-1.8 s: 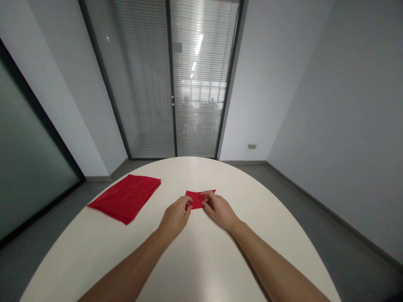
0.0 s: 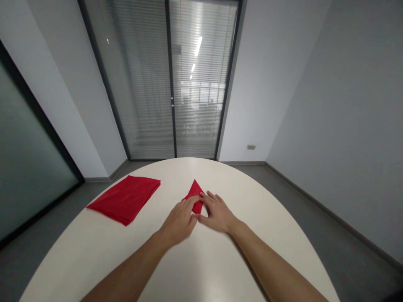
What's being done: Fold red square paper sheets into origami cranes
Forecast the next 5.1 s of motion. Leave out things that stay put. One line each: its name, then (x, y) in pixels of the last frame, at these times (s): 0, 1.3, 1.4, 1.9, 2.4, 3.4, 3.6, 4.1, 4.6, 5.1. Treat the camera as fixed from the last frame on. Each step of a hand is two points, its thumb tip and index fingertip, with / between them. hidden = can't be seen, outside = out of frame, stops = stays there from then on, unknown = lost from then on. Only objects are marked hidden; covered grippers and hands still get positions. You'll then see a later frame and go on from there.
left hand: (193, 215)/(201, 201) (192, 213)/(196, 202) (193, 212)/(197, 202) (194, 208)/(196, 205) (190, 205)/(193, 203) (185, 208)/(193, 201) (187, 210)/(193, 199) (189, 213)/(195, 200) (186, 209)/(186, 194) (189, 209)/(191, 199)
right hand: (197, 217)/(197, 198) (206, 202)/(200, 198) (202, 208)/(196, 200) (200, 208)/(198, 209) (202, 205)/(199, 206) (197, 215)/(192, 205) (194, 226)/(193, 201) (193, 224)/(193, 199) (193, 223)/(193, 202) (198, 216)/(193, 216)

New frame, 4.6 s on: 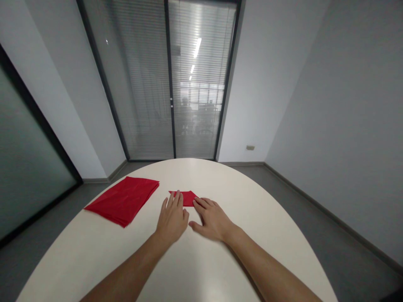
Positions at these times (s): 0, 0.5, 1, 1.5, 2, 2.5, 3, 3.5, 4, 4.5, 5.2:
folded red origami paper: (188, 199) (190, 201) (192, 202) (192, 203) (191, 203) (193, 204) (193, 205) (195, 211) (194, 213) stops
left hand: (184, 210)/(184, 195) (187, 210)/(189, 200) (189, 212)/(190, 199) (188, 210)/(190, 199) (189, 209)/(188, 195) (189, 209)/(189, 195) (185, 211)/(188, 198) (185, 205)/(184, 210) (185, 205)/(186, 205) (185, 205)/(186, 204) (184, 203)/(182, 207)
right hand: (191, 225)/(191, 203) (196, 217)/(191, 217) (196, 219)/(195, 210) (194, 219)/(192, 200) (195, 218)/(194, 195) (201, 214)/(194, 198) (205, 204)/(201, 203) (203, 202)/(203, 202) (201, 202)/(203, 203) (200, 206)/(197, 201) (201, 205)/(201, 207)

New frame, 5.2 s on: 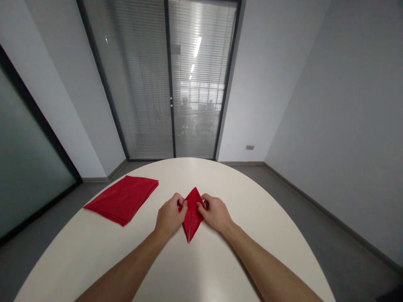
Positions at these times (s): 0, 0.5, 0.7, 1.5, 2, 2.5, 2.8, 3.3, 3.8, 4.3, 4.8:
folded red origami paper: (193, 213) (193, 214) (192, 215) (192, 218) (197, 223) (196, 223) (195, 221) (195, 223) (197, 214) (196, 207) (197, 207)
left hand: (184, 201)/(182, 205) (187, 201)/(184, 206) (186, 200)/(185, 207) (188, 205)/(191, 206) (191, 208)/(193, 208) (190, 207)/(193, 206) (191, 206)/(193, 207) (190, 207)/(193, 207) (192, 209)/(197, 209) (193, 211)/(198, 203) (191, 214)/(201, 205)
right hand: (200, 203)/(200, 206) (198, 199)/(197, 201) (200, 198)/(197, 200) (198, 198)/(196, 194) (201, 193)/(199, 197) (204, 195)/(202, 196) (206, 196)/(203, 195) (201, 196)/(201, 194) (207, 192)/(207, 189) (206, 192)/(205, 188) (205, 200)/(205, 191)

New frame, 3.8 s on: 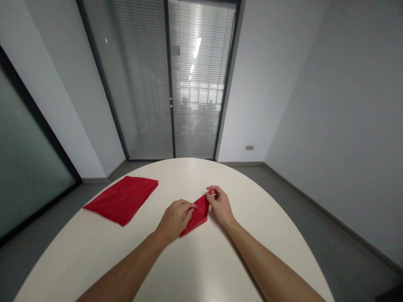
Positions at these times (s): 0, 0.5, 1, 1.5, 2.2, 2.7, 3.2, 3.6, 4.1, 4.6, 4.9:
folded red origami paper: (196, 215) (196, 208) (197, 207) (193, 205) (193, 202) (191, 204) stops
left hand: (192, 209)/(197, 209) (192, 211)/(197, 203) (190, 215)/(201, 205) (193, 213)/(197, 206) (193, 215)/(195, 202) (193, 211)/(193, 203) (190, 215)/(193, 200) (187, 212)/(184, 199) (189, 213)/(190, 201) (188, 210)/(188, 202) (186, 206)/(187, 206)
right hand: (206, 192)/(206, 189) (206, 192)/(205, 188) (205, 201)/(205, 192) (196, 209)/(190, 200) (194, 213)/(192, 198) (204, 202)/(199, 201) (194, 211)/(188, 199) (194, 214)/(193, 199) (197, 212)/(198, 197) (197, 208)/(195, 207) (199, 205)/(197, 208)

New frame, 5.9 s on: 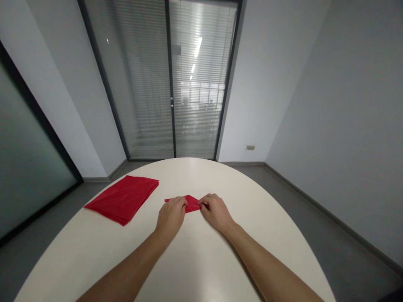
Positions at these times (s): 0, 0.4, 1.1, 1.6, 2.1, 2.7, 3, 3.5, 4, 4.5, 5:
left hand: (182, 206)/(187, 205) (185, 208)/(188, 205) (193, 216)/(196, 204) (192, 216)/(197, 208) (192, 217)/(198, 209) (195, 217)/(199, 209) (195, 217)/(201, 212) (197, 215)/(198, 212) (191, 212)/(193, 207) (186, 208)/(192, 208) (184, 204)/(186, 206)
right hand: (203, 205)/(197, 205) (202, 210)/(195, 212) (200, 208)/(192, 203) (204, 209)/(194, 204) (203, 206)/(196, 201) (200, 205)/(197, 203) (201, 205)/(196, 199) (203, 208)/(194, 203) (200, 212)/(192, 202) (200, 213)/(192, 202) (202, 215)/(191, 202)

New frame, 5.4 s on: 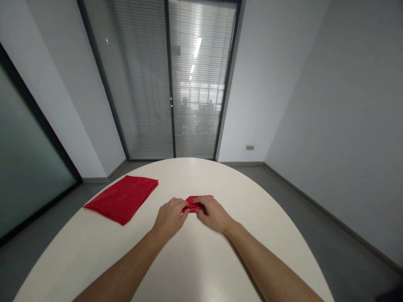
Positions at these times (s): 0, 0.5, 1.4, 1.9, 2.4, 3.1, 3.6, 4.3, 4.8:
folded red origami paper: (194, 204) (193, 204) (194, 203) (195, 205) (194, 205) (195, 203) (196, 203) (203, 199) (199, 201)
left hand: (186, 209)/(189, 207) (189, 210)/(189, 209) (187, 203)/(189, 202) (187, 201)/(188, 202) (183, 201)/(184, 203) (188, 207)/(189, 208) (185, 207)/(188, 207) (189, 208)/(188, 214) (185, 208)/(188, 210)
right hand: (200, 211)/(191, 203) (199, 210)/(190, 206) (200, 200)/(196, 201) (203, 199)/(198, 197) (195, 209)/(192, 202) (198, 205)/(197, 206) (201, 201)/(198, 203) (191, 218)/(189, 200) (199, 210)/(199, 195)

